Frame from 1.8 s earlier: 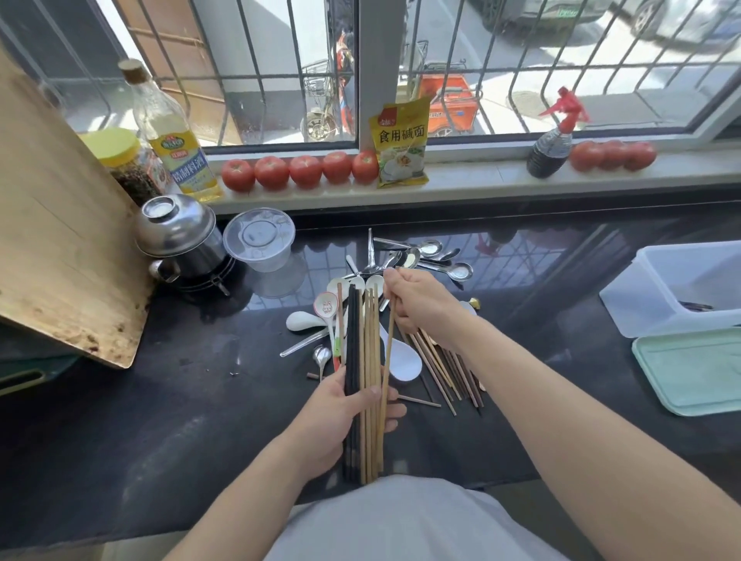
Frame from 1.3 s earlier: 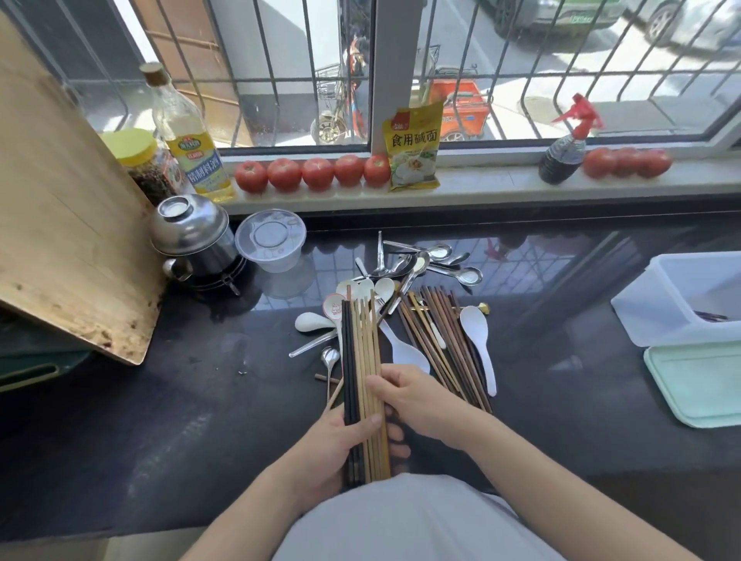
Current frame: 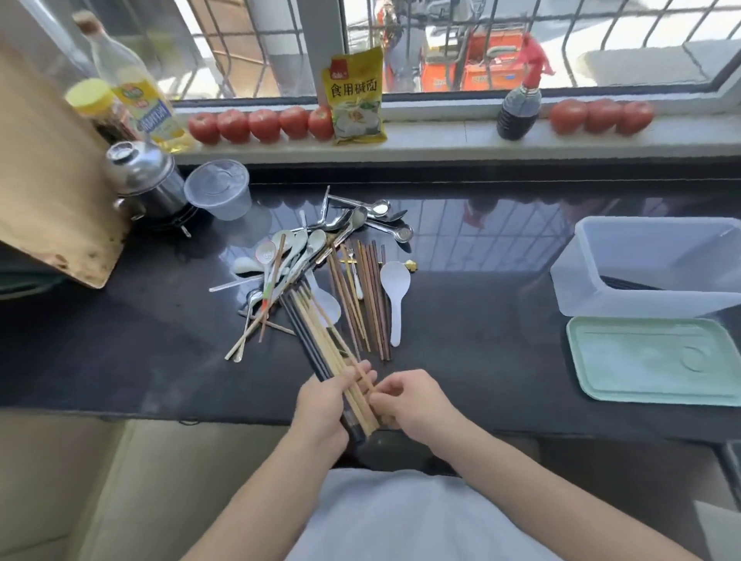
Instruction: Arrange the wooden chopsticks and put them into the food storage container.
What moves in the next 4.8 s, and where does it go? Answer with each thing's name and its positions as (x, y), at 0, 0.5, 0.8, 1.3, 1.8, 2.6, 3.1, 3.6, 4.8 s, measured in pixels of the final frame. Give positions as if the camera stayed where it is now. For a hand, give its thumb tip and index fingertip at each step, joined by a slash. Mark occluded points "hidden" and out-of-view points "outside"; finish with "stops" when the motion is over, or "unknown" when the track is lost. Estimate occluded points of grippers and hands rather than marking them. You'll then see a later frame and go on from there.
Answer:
bundle of light wooden and black chopsticks: (330, 361) (242, 371) (240, 339) (248, 333) (217, 293) (192, 333) (246, 340) (242, 354) (496, 320)
light wooden chopstick: (261, 318) (261, 318) (261, 318) (261, 318) (261, 318) (261, 318) (275, 306) (276, 318) hidden
pile of brown wooden chopsticks: (367, 298) (365, 290) (364, 287) (386, 286) (397, 290) (402, 298) stops
white plastic rice paddle: (324, 303) (324, 303) (324, 303) (324, 303) (348, 287) (345, 297) stops
left hand: (357, 373)/(359, 365) (265, 367)/(267, 367) (265, 338)/(267, 338) (270, 332)/(270, 333) (231, 298)/(236, 298) (205, 336)/(210, 338) (255, 344)/(261, 345) (253, 357)/(256, 362) (518, 326)/(519, 326)
right hand: (373, 398)/(373, 406) (370, 317)/(369, 317) (365, 323)/(362, 315) (355, 313)/(354, 302) (365, 316)/(363, 306) (294, 302)/(291, 300) (266, 351)/(272, 357) (276, 355)/(276, 360) (552, 366)/(558, 383)

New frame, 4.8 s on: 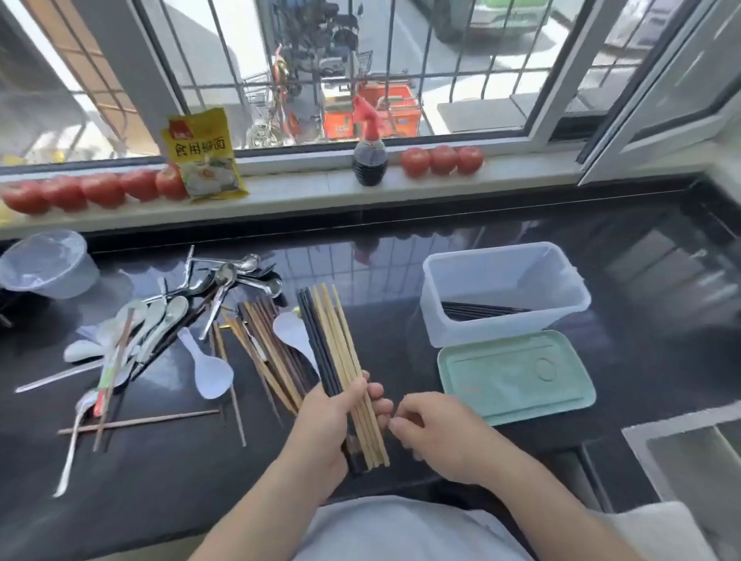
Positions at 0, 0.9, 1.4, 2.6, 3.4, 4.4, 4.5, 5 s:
bundle of light wooden and black chopsticks: (343, 376) (489, 312) (468, 300) (456, 306) (420, 325) (424, 327) (432, 321) (400, 336)
black chopstick: hidden hidden hidden (500, 259) (490, 296) hidden hidden hidden
black chopstick: hidden hidden hidden hidden hidden hidden (443, 296) (501, 233)
left hand: (364, 379)/(368, 378) (514, 328)/(507, 333) (492, 307)/(492, 310) (477, 311)/(479, 315) (448, 325)/(447, 323) (445, 320)/(447, 322) (458, 316)/(458, 318) (426, 328)/(430, 328)
right hand: (393, 419)/(403, 436) (466, 287)/(472, 313) (484, 289)/(489, 297) (496, 260)/(493, 263) (483, 282)/(491, 294) (470, 290)/(479, 292) (462, 285)/(470, 300) (504, 237)/(511, 246)

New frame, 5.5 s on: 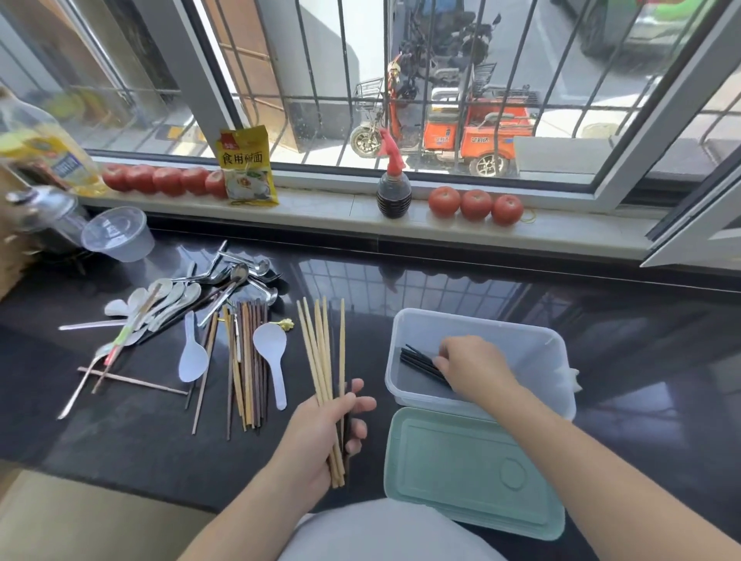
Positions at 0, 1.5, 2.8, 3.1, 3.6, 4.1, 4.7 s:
bundle of light wooden and black chopsticks: (328, 390) (360, 392) (343, 393) (388, 397) (331, 396) (350, 383) (389, 388)
black chopstick: hidden (387, 375) (448, 372) hidden hidden hidden hidden
light wooden chopstick: hidden hidden hidden (413, 376) (501, 300) (447, 379) hidden
left hand: (352, 398)/(362, 388) (385, 405)/(406, 400) (359, 391)/(375, 387) (417, 408)/(429, 423) (353, 389)/(368, 389) (362, 374)/(375, 375) (403, 392)/(422, 400)
right hand: (438, 356)/(447, 364) (393, 403)/(395, 407) (457, 350)/(454, 355) (414, 403)/(399, 405) (504, 288)/(494, 299) (447, 365)/(453, 366) (443, 350)/(435, 364)

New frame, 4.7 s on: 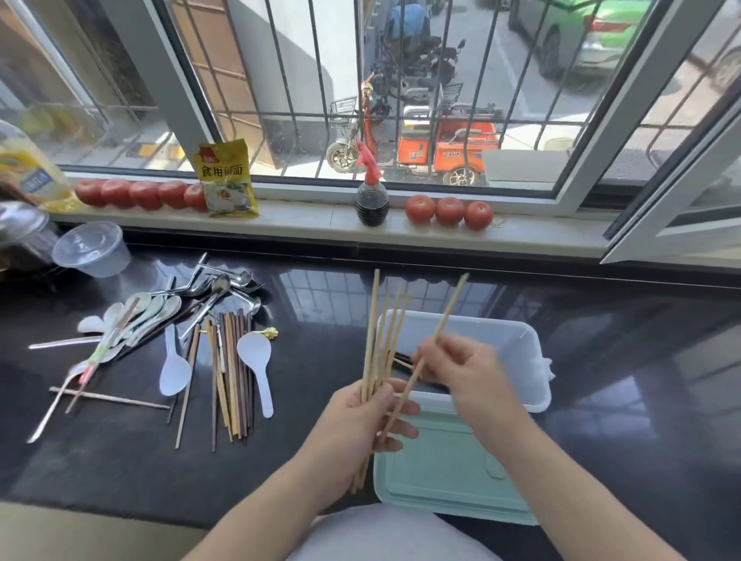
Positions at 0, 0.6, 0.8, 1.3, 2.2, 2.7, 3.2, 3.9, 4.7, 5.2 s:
bundle of light wooden and black chopsticks: (375, 382) (330, 405) (348, 395) (319, 394) (372, 399) (293, 409) (310, 414) (375, 403) hidden hidden
light wooden chopstick: hidden hidden hidden hidden hidden (454, 297) (436, 371) hidden hidden hidden
light wooden chopstick: hidden hidden hidden hidden hidden hidden hidden (460, 347) (432, 372) hidden
light wooden chopstick: hidden hidden hidden hidden hidden hidden hidden (375, 403) (328, 391) (537, 308)
left hand: (389, 384)/(407, 391) (343, 392)/(357, 392) (364, 389)/(379, 389) (330, 385)/(345, 383) (388, 396)/(403, 411) (301, 393)/(320, 395) (312, 395)/(336, 397) (383, 392)/(405, 408) (338, 395)/(350, 390) (374, 387)/(381, 375)
right hand: (425, 341)/(417, 355) (429, 364)/(437, 358) (396, 369)/(389, 383) (498, 282)/(490, 284) (380, 393)/(367, 398) (464, 306)/(459, 314) (443, 357)/(440, 359) (466, 336)/(455, 343) (429, 341)/(431, 352) (499, 350)/(487, 351)

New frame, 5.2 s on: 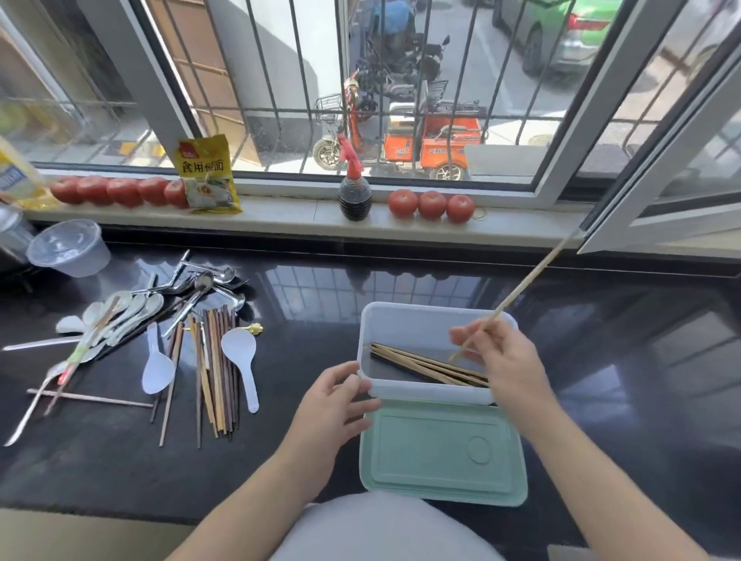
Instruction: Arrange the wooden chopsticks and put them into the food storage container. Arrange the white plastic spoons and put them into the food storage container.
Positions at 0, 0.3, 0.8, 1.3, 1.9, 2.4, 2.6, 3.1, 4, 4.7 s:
light wooden chopstick: (513, 295) (434, 361) hidden hidden hidden hidden hidden hidden hidden hidden
white plastic rice paddle: (156, 365) (156, 365) (156, 365) (156, 365) (156, 365) (156, 365) (156, 365) (156, 365) (136, 381) (132, 402)
small white-handled fork: hidden hidden hidden hidden (130, 326) (130, 326) (130, 326) (130, 326) (130, 326) (137, 293)
long metal utensil: (43, 342) (43, 342) (43, 342) (43, 342) (43, 342) (42, 340) (28, 339) outside outside outside
white spoon with red handle: hidden hidden hidden hidden (87, 330) (87, 330) (87, 330) (24, 344) outside outside
white soup spoon: hidden hidden hidden hidden (129, 313) (129, 313) (129, 313) (129, 313) (126, 311) (86, 342)
small slim white spoon: hidden hidden hidden hidden hidden hidden hidden (57, 339) hidden (84, 352)
left hand: (356, 377)/(363, 365) (336, 398)/(339, 380) (312, 418)/(317, 400) (181, 459)/(195, 453) (1, 399)/(16, 397) (22, 344)/(28, 341) (16, 347)/(21, 361) outside (92, 353)/(113, 317) (37, 399)/(73, 369)
right hand: (477, 337)/(465, 339) (479, 356)/(477, 365) (426, 356)/(418, 368) (292, 432)/(280, 441) (55, 406)/(41, 413) (73, 424)/(57, 430) (53, 432)/(41, 440) (59, 416)/(49, 425) (105, 423)/(112, 410) (134, 322)/(140, 308)

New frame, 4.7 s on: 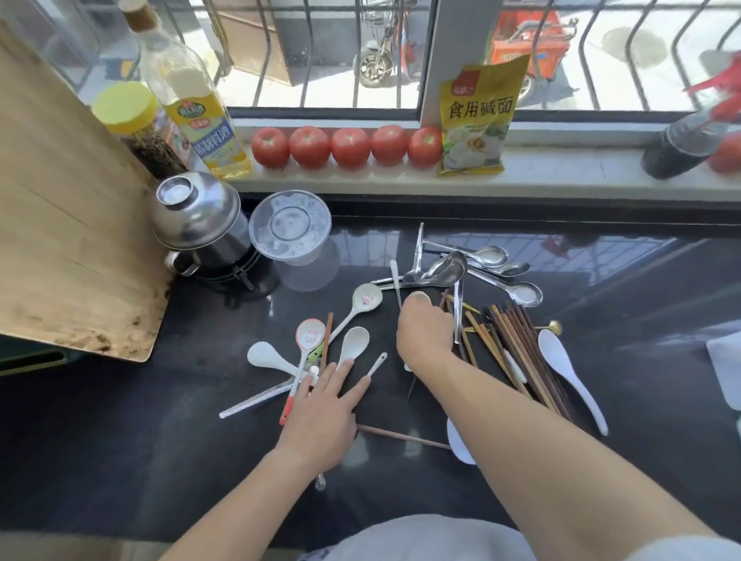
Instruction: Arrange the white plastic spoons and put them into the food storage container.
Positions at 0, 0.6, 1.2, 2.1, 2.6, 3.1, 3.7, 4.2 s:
white plastic rice paddle: (565, 369) (565, 369) (562, 367) (577, 386) stops
small white-handled fork: (397, 287) (404, 367) (416, 355) (371, 401) (369, 405) (462, 437) (694, 466) outside
small white-handled fork: (509, 360) (509, 360) (509, 360) (500, 332) (496, 323) (485, 461) outside outside
white soup spoon: (417, 307) (433, 387) stops
small slim white spoon: (373, 368) (369, 377) (365, 387) stops
left hand: (344, 427)/(359, 386) (368, 381)/(389, 365) (383, 315)/(395, 332) (376, 421)/(380, 407) (375, 431)/(382, 421) (467, 447)/(492, 462) (707, 468)/(729, 491) outside
right hand: (415, 326)/(413, 308) (439, 326)/(436, 333) (549, 378)/(547, 362) (495, 336)/(502, 344) (501, 325)/(500, 335) (490, 444)/(494, 453) outside outside

